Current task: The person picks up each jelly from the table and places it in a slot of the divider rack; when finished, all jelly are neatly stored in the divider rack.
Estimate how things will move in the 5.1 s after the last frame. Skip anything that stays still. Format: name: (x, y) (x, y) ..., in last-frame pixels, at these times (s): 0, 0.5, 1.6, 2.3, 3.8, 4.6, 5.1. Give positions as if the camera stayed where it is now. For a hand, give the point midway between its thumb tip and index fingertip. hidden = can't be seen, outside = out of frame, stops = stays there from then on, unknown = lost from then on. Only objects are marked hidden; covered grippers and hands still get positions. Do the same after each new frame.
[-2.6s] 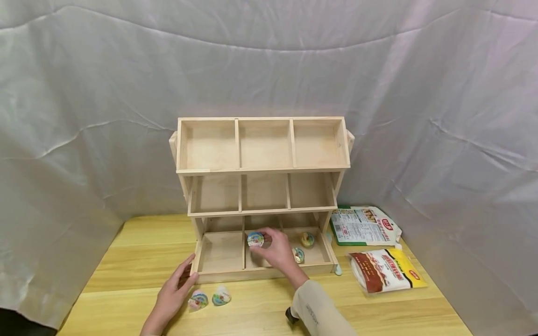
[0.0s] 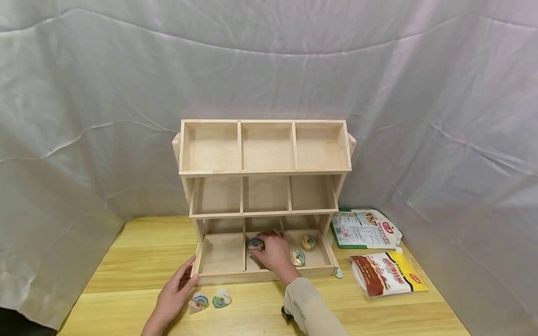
small pink jelly cup with colorful lid: (198, 302) (198, 302) (198, 302) (198, 302) (198, 302) (199, 300) (198, 291)
left hand: (199, 264) (199, 263) (199, 264) (199, 264) (197, 293) (203, 297) (201, 285)
right hand: (254, 245) (256, 246) (254, 263) (308, 248) (326, 250) stops

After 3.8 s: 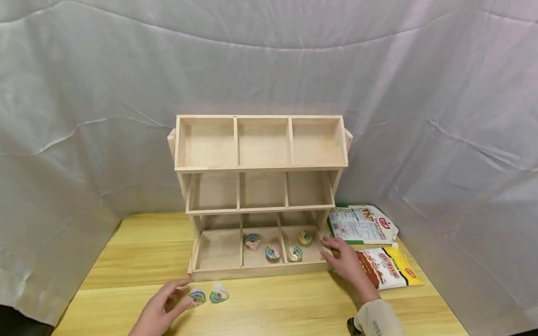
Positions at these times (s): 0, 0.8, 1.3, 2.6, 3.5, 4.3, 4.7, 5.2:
small pink jelly cup with colorful lid: (196, 298) (196, 296) (195, 287) (201, 267) (216, 248) (225, 242) (229, 241) (231, 243)
left hand: (194, 288) (200, 292) (198, 280) (205, 257) (225, 247) (233, 241) stops

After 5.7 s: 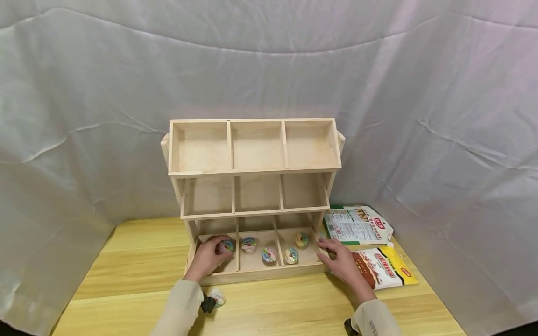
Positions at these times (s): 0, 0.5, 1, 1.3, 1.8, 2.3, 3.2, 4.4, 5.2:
small white jelly cup with colorful lid: (218, 299) (218, 299) (218, 299) (218, 299) (218, 299) (216, 300) (214, 302) (199, 291) (203, 264)
left hand: (234, 246) (230, 243) (219, 248) (213, 276) (219, 296) (221, 298) (220, 295) (209, 287) (212, 263)

